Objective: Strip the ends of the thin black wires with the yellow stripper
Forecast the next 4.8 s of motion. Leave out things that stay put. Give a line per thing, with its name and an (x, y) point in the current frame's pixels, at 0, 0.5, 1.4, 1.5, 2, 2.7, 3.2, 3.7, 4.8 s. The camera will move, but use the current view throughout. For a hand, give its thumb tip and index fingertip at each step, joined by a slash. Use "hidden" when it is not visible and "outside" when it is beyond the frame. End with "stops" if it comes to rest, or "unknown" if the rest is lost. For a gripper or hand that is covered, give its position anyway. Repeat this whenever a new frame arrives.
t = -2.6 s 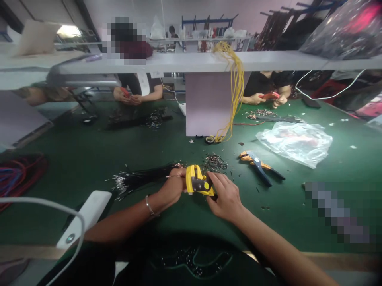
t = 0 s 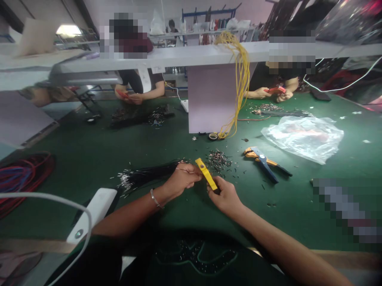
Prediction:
yellow and black wire stripper: (208, 176) (222, 169) (217, 173) stops
thin black wire: (191, 172) (189, 170) (182, 166) (182, 166) (180, 165) stops
left hand: (204, 178)/(202, 179) (204, 175)/(199, 175) (196, 169)/(194, 169) (196, 168)/(193, 169) stops
right hand: (211, 188)/(210, 187) (215, 179)/(216, 176) (210, 187)/(210, 179) (211, 187)/(210, 179) (210, 188)/(209, 180) stops

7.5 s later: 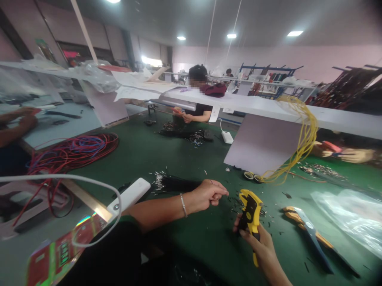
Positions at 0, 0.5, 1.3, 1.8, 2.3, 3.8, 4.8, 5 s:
yellow and black wire stripper: (250, 214) (251, 215) (251, 215) (251, 215) (262, 212) (260, 212) (222, 231) (222, 230)
thin black wire: (214, 185) (215, 185) (215, 185) (215, 185) (219, 184) (227, 192) (223, 187) (224, 188)
left hand: (229, 195)/(227, 194) (230, 194)/(227, 193) (230, 195)/(226, 193) (230, 195)/(227, 194) (229, 193)/(232, 189) (235, 203)/(232, 201) (229, 202)/(230, 198) (231, 206)/(231, 202)
right hand: (241, 228)/(240, 220) (240, 228)/(240, 219) (241, 228)/(240, 218) (241, 228)/(240, 219) (248, 224)/(247, 215) (246, 224)/(245, 216) (230, 238)/(228, 224) (231, 235)/(230, 224)

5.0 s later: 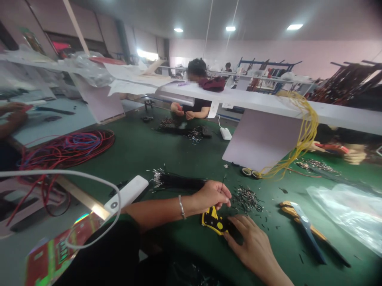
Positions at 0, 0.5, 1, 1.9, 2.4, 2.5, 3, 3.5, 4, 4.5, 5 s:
yellow and black wire stripper: (220, 226) (223, 232) (223, 232) (218, 226) (251, 209) (255, 207) (254, 211) (257, 211) (257, 210) (257, 212) (253, 216)
thin black wire: (222, 185) (233, 218) (241, 219) (223, 188) (218, 177) (219, 178) (222, 183) (225, 185) stops
left hand: (228, 202)/(229, 198) (236, 223)/(236, 218) (228, 206)/(234, 206) (227, 193)/(227, 195) (223, 181)/(222, 182) (223, 180)/(223, 183) (228, 186)/(226, 189) (228, 188)/(229, 189) (230, 191)/(231, 194) (233, 194)/(229, 194) (229, 195)/(228, 196)
right hand: (229, 230)/(227, 220) (239, 225)/(238, 224) (252, 219)/(250, 225) (236, 242)/(225, 223) (258, 222)/(244, 209) (261, 221)/(246, 205) (249, 234)/(241, 209) (243, 230)/(239, 210) (245, 231)/(238, 209) (251, 240)/(238, 213) (250, 247)/(236, 222)

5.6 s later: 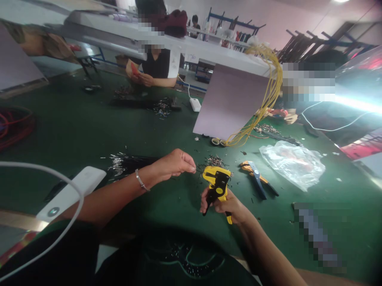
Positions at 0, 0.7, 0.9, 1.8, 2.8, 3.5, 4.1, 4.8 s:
thin black wire: (190, 164) (190, 165) (189, 164) (188, 164) (186, 155) stops
left hand: (196, 172)/(195, 172) (195, 172)/(195, 172) (195, 171)/(195, 171) (194, 172)/(193, 170) (195, 161)/(195, 167) (198, 159)/(194, 163) stops
right hand: (216, 212)/(204, 196) (211, 209)/(207, 204) (209, 210)/(206, 204) (204, 199)/(209, 201) (203, 200)/(207, 201) (201, 204)/(204, 204) (199, 200)/(203, 202) (199, 199)/(202, 200)

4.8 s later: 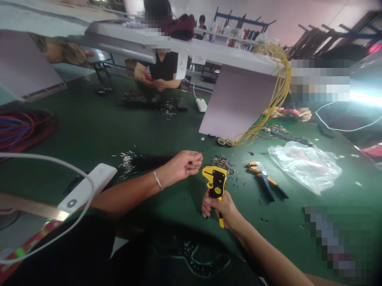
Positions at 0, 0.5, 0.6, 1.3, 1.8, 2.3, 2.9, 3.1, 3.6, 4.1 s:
yellow and black wire stripper: (217, 186) (220, 184) (215, 182) (218, 184) (213, 184) (227, 179) (232, 176) (232, 177) (234, 177) (231, 179)
thin black wire: (195, 156) (199, 158) (195, 158) (198, 158) (194, 156) (194, 153) (208, 173) (208, 174) (205, 171) (199, 157)
left hand: (204, 158)/(198, 160) (205, 158)/(200, 162) (204, 157)/(200, 161) (203, 158)/(198, 161) (201, 156)/(197, 158) (202, 153)/(197, 157) (215, 172)/(210, 178) (217, 175)/(210, 181) (212, 171)/(206, 175) (202, 155)/(199, 158)
right hand: (205, 197)/(208, 198) (206, 195)/(209, 196) (206, 196)/(209, 197) (205, 196)/(208, 197) (203, 195)/(208, 197) (215, 193)/(215, 189) (214, 188)/(216, 181) (214, 188)/(216, 183) (216, 189)/(219, 185) (215, 193)/(217, 187)

